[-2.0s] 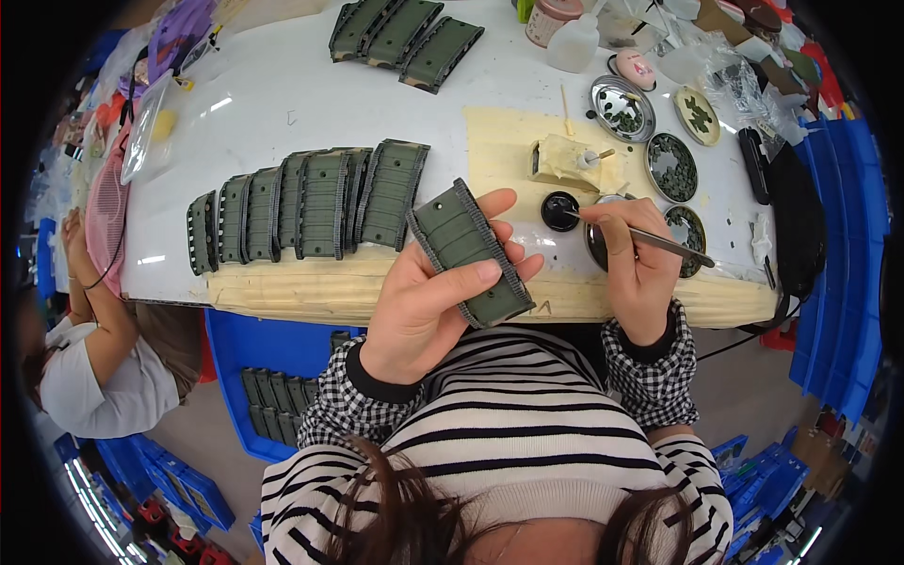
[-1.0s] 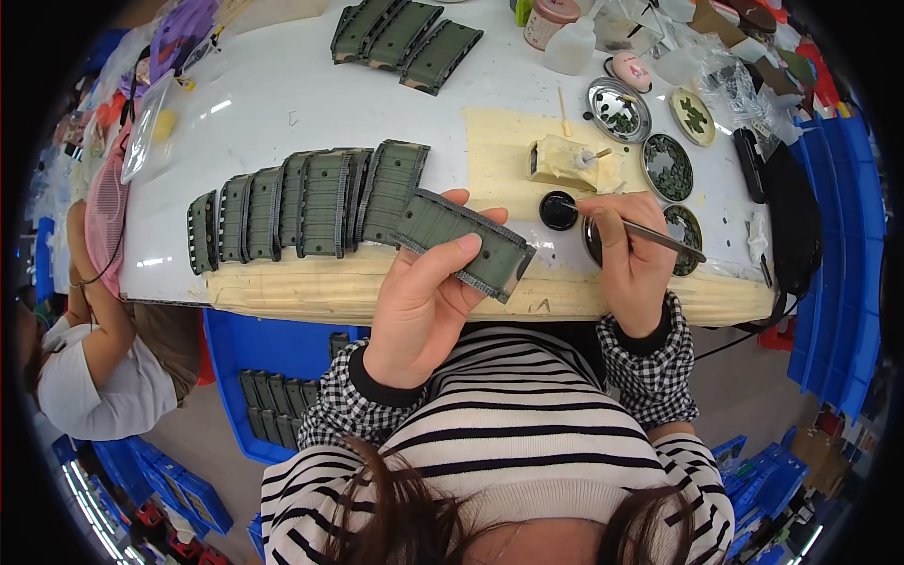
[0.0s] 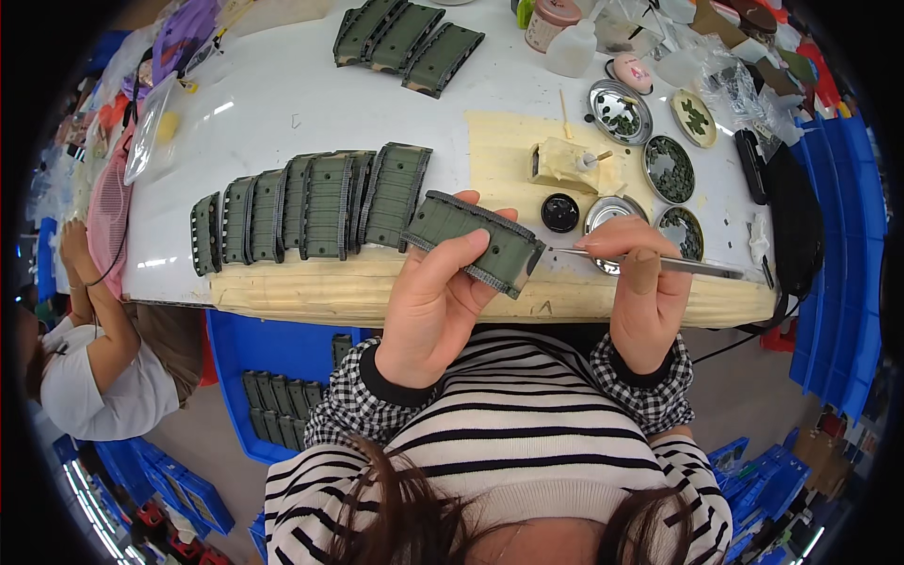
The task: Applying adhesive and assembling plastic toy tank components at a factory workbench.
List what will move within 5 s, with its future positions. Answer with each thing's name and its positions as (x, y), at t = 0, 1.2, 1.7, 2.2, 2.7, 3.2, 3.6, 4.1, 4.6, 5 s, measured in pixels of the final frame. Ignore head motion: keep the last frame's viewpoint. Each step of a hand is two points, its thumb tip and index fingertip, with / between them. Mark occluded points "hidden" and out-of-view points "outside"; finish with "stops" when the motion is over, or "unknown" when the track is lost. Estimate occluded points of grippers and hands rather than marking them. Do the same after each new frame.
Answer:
green toy tank hull: (475, 243) (475, 247) (480, 246) (484, 248) (488, 249) (490, 248) (491, 248) (493, 251) (496, 246) (475, 242)
metal tweezers: (647, 261) (634, 296) (632, 321) (636, 329) (636, 340) (637, 341) (636, 342) (638, 338) (653, 324) (674, 246)
left hand: (473, 235)/(475, 198) (477, 238)/(479, 200) (476, 238)/(480, 192) (478, 237)/(486, 196) (478, 242)/(497, 197) unknown
right hand: (631, 246)/(592, 244) (580, 277)/(568, 260) (572, 314)/(568, 283) (572, 329)/(569, 291) (579, 338)/(572, 305) (572, 348)/(573, 301) (574, 341)/(569, 299) (580, 334)/(571, 304) (600, 320)/(595, 286) (644, 227)/(643, 222)

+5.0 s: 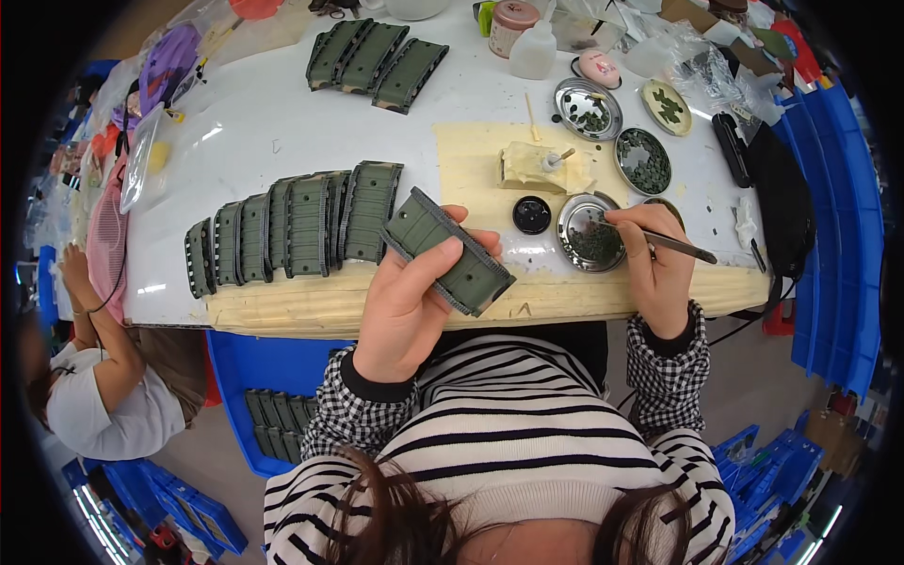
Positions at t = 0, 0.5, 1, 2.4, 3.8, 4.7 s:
green toy tank hull: (448, 251) (488, 268) (516, 293) (454, 242) (458, 228) (462, 226)
metal tweezers: (651, 237) (653, 245) (621, 296) (599, 234) (587, 316) (586, 322)
left hand: (447, 242)/(459, 210) (486, 259)/(495, 242) (502, 253)/(514, 285) (446, 250)/(420, 177) (444, 230)/(420, 172) (449, 229)/(425, 167)
right hand: (618, 221)/(618, 217) (614, 231)/(605, 226) (562, 296)/(550, 275) (553, 221)/(552, 216) (521, 308)/(515, 279) (523, 326)/(522, 273)

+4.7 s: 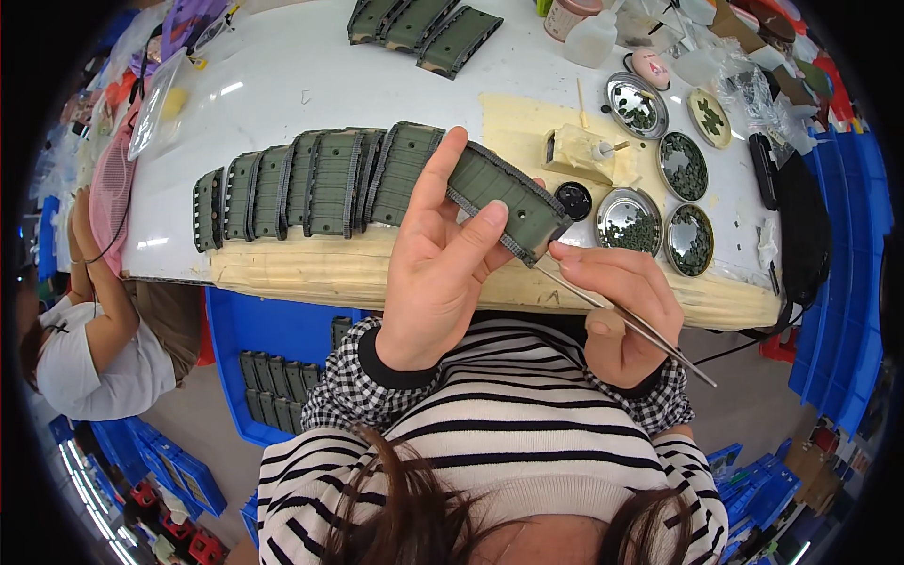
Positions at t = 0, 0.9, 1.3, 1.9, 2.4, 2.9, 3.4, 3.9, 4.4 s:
green toy tank hull: (507, 202) (467, 106) (472, 105) (498, 177) (482, 236) (453, 233) (508, 259) (532, 273) (536, 275)
metal tweezers: (627, 319) (691, 301) (691, 304) (774, 262) (688, 151) (725, 151) (725, 283) (638, 291) (603, 318)
left hand: (497, 202)/(471, 135) (397, 78)/(462, 82) (405, 74)/(463, 81) (494, 183)/(439, 92) (498, 260)/(489, 188) (422, 221)/(422, 177) (512, 275)/(520, 211) (527, 303)/(534, 237) (534, 308)/(536, 236)
right hand: (563, 315)/(568, 259) (696, 297)/(657, 243) (693, 294)/(654, 240) (757, 219)/(728, 211) (683, 167)/(693, 169) (704, 154)/(713, 159) (662, 246)/(669, 226) (590, 248)/(598, 229) (598, 256)/(598, 227)

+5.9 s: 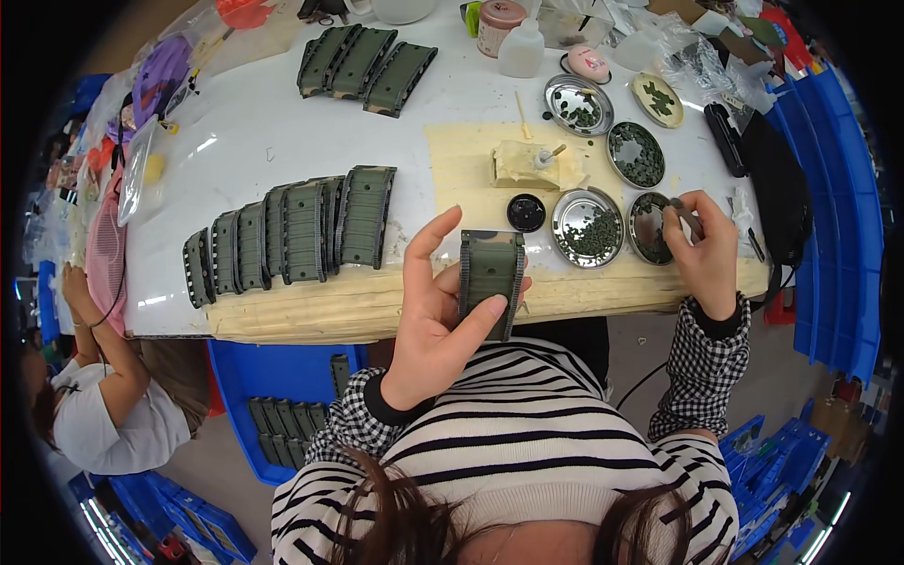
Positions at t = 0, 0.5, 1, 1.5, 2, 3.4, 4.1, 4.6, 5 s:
green toy tank hull: (490, 284) (486, 285) (482, 291) (489, 297) (492, 295) (478, 310) (477, 283) (480, 290) (478, 293)
metal tweezers: (685, 216) (564, 326) (553, 307) (544, 314) (549, 334) (630, 259) (587, 189) (623, 277) (614, 276)
thin glue applicator needle: (557, 151) (557, 151) (557, 151) (557, 151) (557, 151) (552, 222) (558, 152) (537, 244) (527, 244)
left hand: (498, 298)/(476, 226) (484, 290)/(505, 280) (490, 302)/(445, 209) (494, 313)/(487, 225) (490, 314)/(490, 228) (460, 271)/(511, 234) (442, 247)/(480, 206) (502, 300)/(507, 238) (502, 300)/(506, 237)
right hand: (670, 216)/(676, 214) (509, 289)/(513, 271) (513, 260)/(514, 241) (518, 264)/(512, 247) (522, 279)/(507, 255) (563, 216)/(557, 210) (568, 151)/(573, 140) (542, 230)/(543, 220) (535, 232)/(537, 222)

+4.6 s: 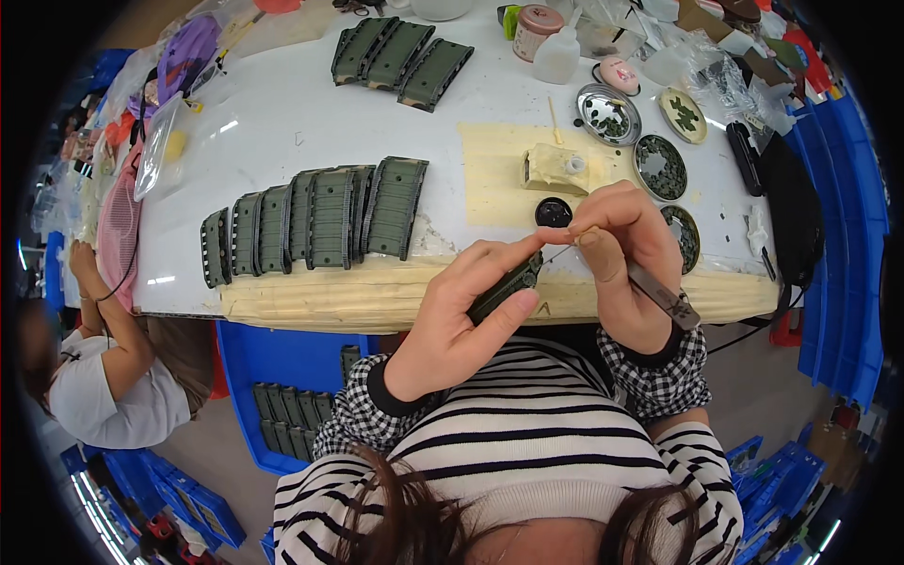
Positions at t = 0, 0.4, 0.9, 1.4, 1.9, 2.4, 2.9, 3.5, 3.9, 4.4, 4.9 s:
green toy tank hull: (506, 288) (503, 291) (491, 289) (486, 294) (488, 304) (491, 308) (488, 310) (476, 288) (466, 289) (181, 269) (185, 266)
metal tweezers: (647, 284) (638, 282) (625, 202) (670, 305) (630, 315) (628, 317) (622, 326) (654, 307) (646, 303) (641, 307) (644, 293)
thin glue applicator needle: (571, 246) (561, 245) (590, 158) (575, 151) stops
left hand: (526, 299)/(535, 240) (527, 300)/(534, 238) (455, 243)/(518, 220) (443, 238)/(516, 219) (439, 245)/(518, 233) (443, 248)/(522, 240) (442, 250)/(521, 241) (432, 231)/(501, 214) (450, 253)/(488, 209) (192, 259)/(167, 266) (211, 190)/(191, 186)
right hand: (573, 233)/(575, 224) (565, 235)/(568, 226) (603, 155)/(608, 147) (634, 298)/(597, 248) (562, 328)/(580, 285) (559, 327)/(574, 286) (556, 328)/(567, 294) (586, 308)/(609, 274) (585, 299)/(606, 272) (587, 299)/(600, 277) (590, 281)/(602, 259)

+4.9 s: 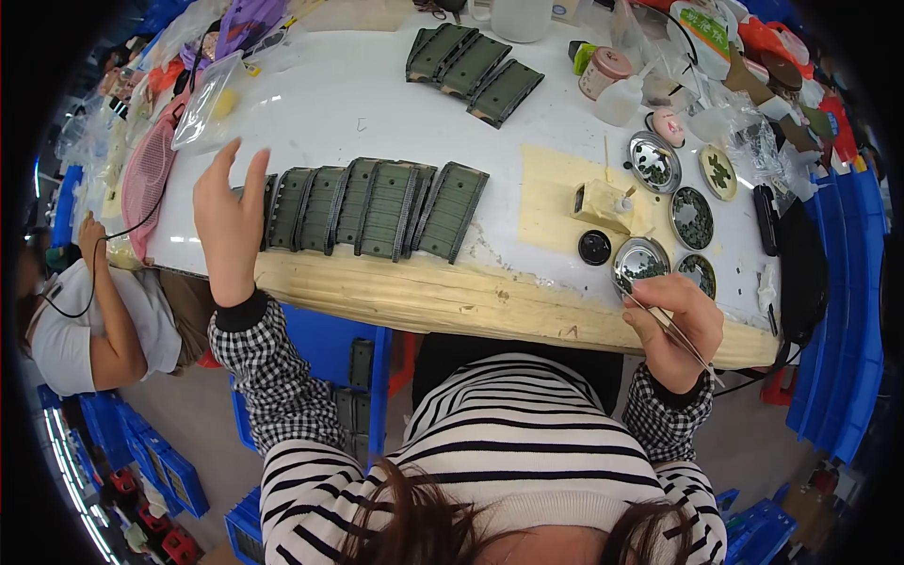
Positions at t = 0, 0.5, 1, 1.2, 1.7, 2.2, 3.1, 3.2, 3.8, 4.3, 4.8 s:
green toy tank hull: (215, 224) (225, 221) (241, 217) stops
metal tweezers: (670, 328) (696, 319) (689, 288) (688, 282) (698, 294) (685, 275) (643, 358) (638, 359) (629, 367) (657, 271) (652, 270)
green toy tank hull: (506, 93) (513, 81) (477, 217) (507, 232) (548, 258) (545, 266) (570, 286) (570, 287) (570, 290) (525, 267) (504, 263)
left hand: (262, 152)/(240, 143) (511, 103)/(492, 88) (497, 251)/(480, 155) (504, 229)/(508, 202) (559, 265)/(567, 258) (550, 265)/(556, 280) (557, 259)/(570, 292) (558, 261)/(571, 292) (560, 263)/(573, 293) (543, 286)/(538, 224) (522, 267)/(517, 220)
right hand: (622, 311)/(638, 291) (659, 305)/(670, 277) (663, 268)/(661, 268) (661, 262)/(661, 260) (669, 266)/(662, 263) (657, 257)/(652, 257) (584, 355)/(594, 305) (580, 354)/(591, 305) (589, 344)/(590, 310) (627, 252)/(617, 247) (622, 249)/(613, 246)

